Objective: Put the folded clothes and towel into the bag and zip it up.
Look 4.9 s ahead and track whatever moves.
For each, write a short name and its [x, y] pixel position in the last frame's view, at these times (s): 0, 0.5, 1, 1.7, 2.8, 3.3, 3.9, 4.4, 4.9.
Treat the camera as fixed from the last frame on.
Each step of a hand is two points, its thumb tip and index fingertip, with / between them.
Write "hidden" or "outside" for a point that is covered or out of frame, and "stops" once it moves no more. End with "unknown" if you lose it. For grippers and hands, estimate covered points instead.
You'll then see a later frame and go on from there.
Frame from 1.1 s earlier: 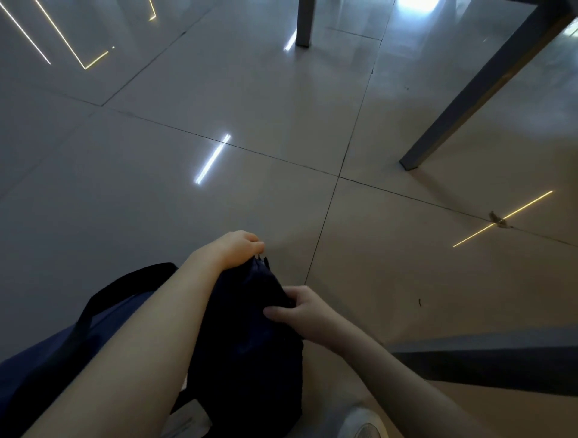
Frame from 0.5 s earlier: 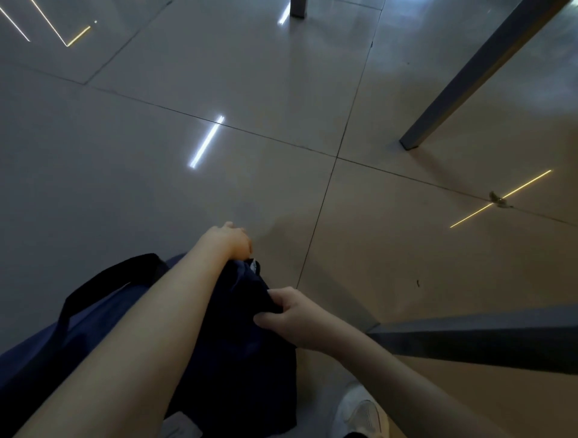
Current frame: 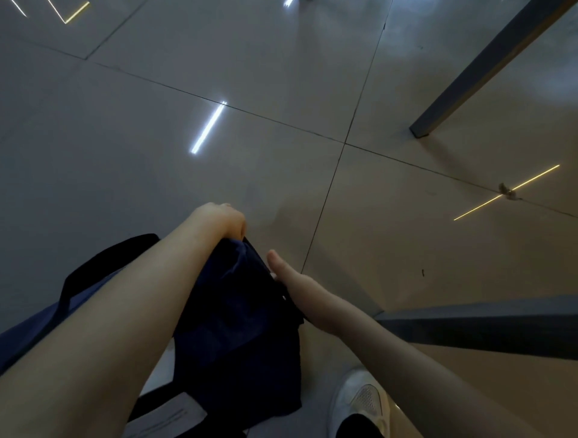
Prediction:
navy blue duffel bag: [199, 334] [195, 328] [187, 330] [185, 330] [181, 321] [188, 323] [186, 327] [198, 335] [186, 328]
left hand: [233, 242]/[237, 241] [253, 223]/[249, 228] [259, 213]/[254, 213] [231, 224]/[254, 226] [248, 239]/[265, 238] [253, 235]/[253, 232] [291, 238]/[284, 238] [284, 263]/[279, 258] [276, 266]/[274, 257]
right hand: [269, 256]/[253, 287] [254, 245]/[251, 234] [258, 235]/[258, 222] [257, 222]/[257, 227] [272, 235]/[267, 236] [290, 254]/[283, 255] [304, 282]/[299, 281] [292, 283]/[287, 282] [298, 294]/[299, 299]

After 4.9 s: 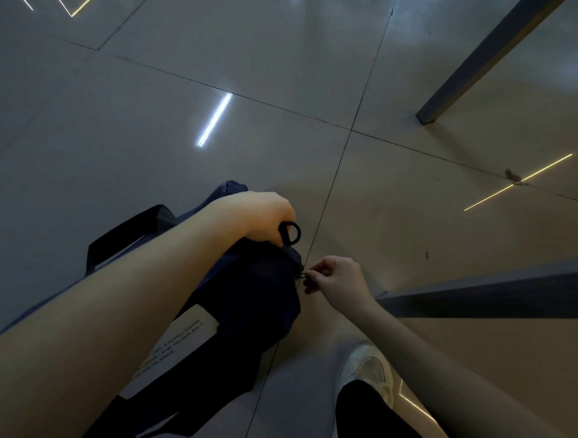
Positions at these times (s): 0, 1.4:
navy blue duffel bag: [203, 298] [222, 313]
left hand: [286, 242]/[284, 234] [298, 228]/[287, 218]
right hand: [307, 271]/[307, 275] [314, 258]/[316, 269]

